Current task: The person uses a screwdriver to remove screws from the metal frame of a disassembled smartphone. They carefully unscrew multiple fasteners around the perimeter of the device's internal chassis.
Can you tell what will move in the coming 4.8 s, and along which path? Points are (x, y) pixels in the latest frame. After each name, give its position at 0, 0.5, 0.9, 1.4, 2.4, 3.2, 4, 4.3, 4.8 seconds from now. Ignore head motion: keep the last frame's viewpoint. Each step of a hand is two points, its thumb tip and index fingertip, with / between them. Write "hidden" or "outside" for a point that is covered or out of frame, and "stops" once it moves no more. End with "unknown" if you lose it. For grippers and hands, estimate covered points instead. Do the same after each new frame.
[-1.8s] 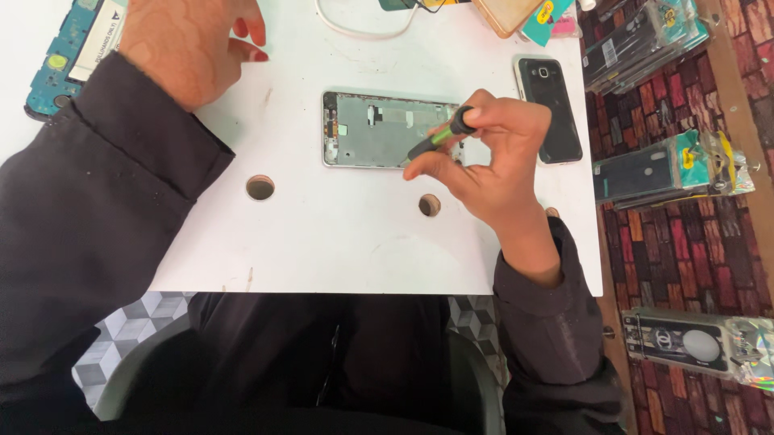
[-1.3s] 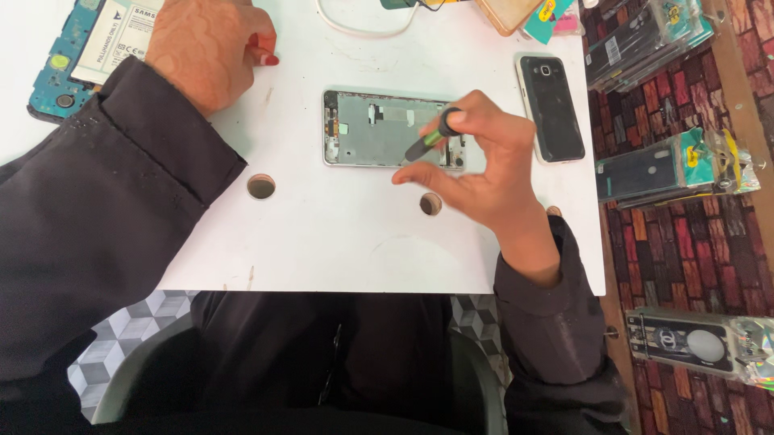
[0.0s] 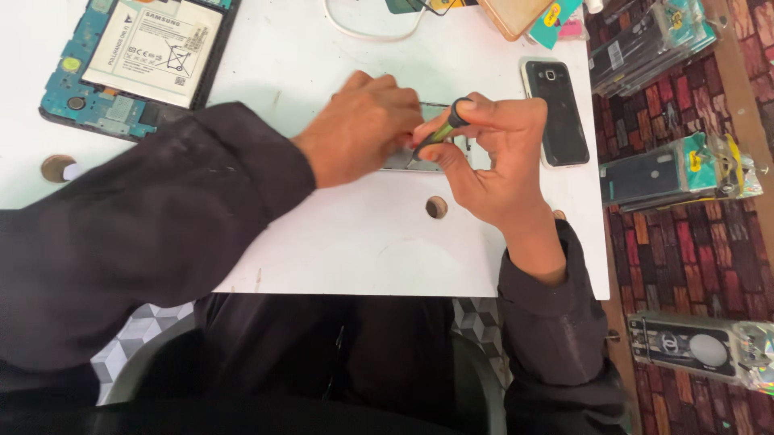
green and black screwdriver: (440, 133) (443, 121) (500, 72) (429, 122) (454, 126) (461, 124) (457, 121) (459, 130) (458, 138)
left hand: (405, 139)/(416, 137) (401, 128)/(410, 129) (387, 138)/(384, 110) (386, 179)/(386, 101) (386, 180)/(386, 112) stops
right hand: (425, 144)/(469, 103) (408, 155)/(479, 90) (473, 87)/(498, 36) (410, 137)/(413, 75) (438, 148)/(437, 117) (438, 145)/(443, 121) (443, 138)/(447, 123) (446, 150)/(445, 132) (441, 156)/(447, 140)

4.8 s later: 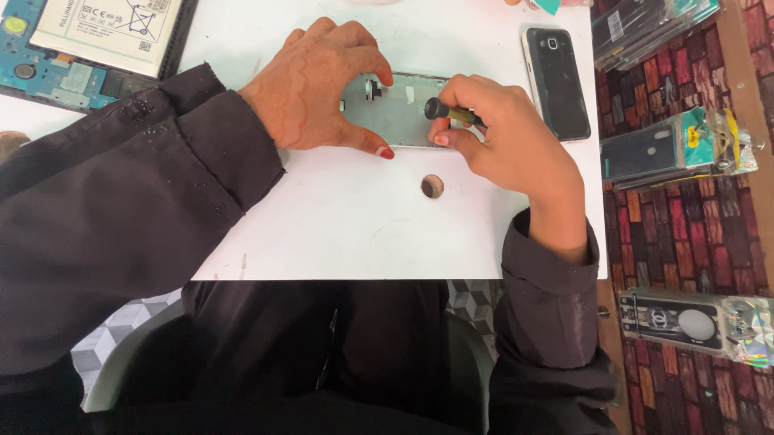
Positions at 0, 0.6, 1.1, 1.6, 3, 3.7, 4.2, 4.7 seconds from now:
green and black screwdriver: (460, 115) (459, 113) (487, 90) (506, 82) (424, 52) (395, 47) (423, 83) (406, 103)
metal smartphone chassis: (395, 110) (396, 111) (387, 93) (389, 62) (319, 27) (319, 31) (348, 72) (349, 88)
left hand: (383, 161)/(381, 90) (382, 162)/(381, 90) (372, 142)/(365, 62) (342, 60)/(365, 63) (277, 7)/(267, 8) (294, 15)/(281, 0) (336, 50)/(328, 28) (341, 62)/(342, 40)
right hand: (441, 134)/(448, 117) (435, 137)/(447, 117) (448, 96)/(471, 86) (455, 72)/(485, 82) (397, 52)/(407, 35) (389, 54)/(394, 37) (403, 97)/(402, 91) (405, 112)/(391, 103)

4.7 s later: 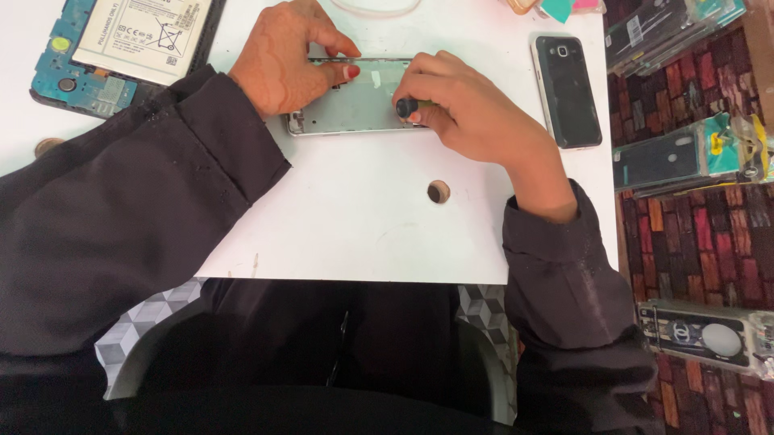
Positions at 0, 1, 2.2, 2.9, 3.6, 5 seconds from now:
green and black screwdriver: (415, 109) (408, 110) (435, 78) (481, 12) (463, 39) (446, 88)
left hand: (354, 71)/(354, 50) (352, 72)/(352, 53) (358, 74)/(356, 54) (375, 142)/(397, 128) (374, 137)/(385, 112) (377, 134)/(385, 86)
right hand: (415, 118)/(401, 109) (404, 124)/(398, 107) (413, 83)/(411, 64) (467, 11)/outside (447, 47)/(502, 11) (416, 111)/(482, 52)

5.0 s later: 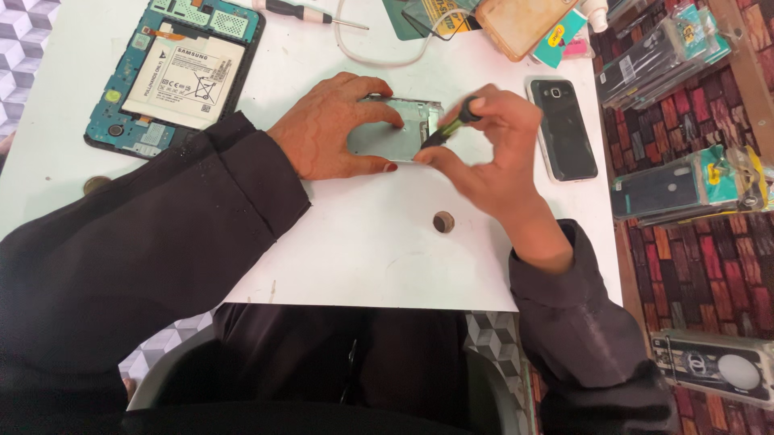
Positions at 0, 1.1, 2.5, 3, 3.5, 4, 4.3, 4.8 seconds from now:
green and black screwdriver: (447, 130) (449, 114) (445, 110) (443, 111) (442, 112) (447, 106) stops
right hand: (422, 151)/(478, 101) (442, 135)/(475, 96) (433, 128)/(470, 87) (434, 131)/(465, 92) (434, 128)/(467, 95) (436, 133)/(472, 87) (414, 137)/(468, 73) (421, 128)/(472, 77)

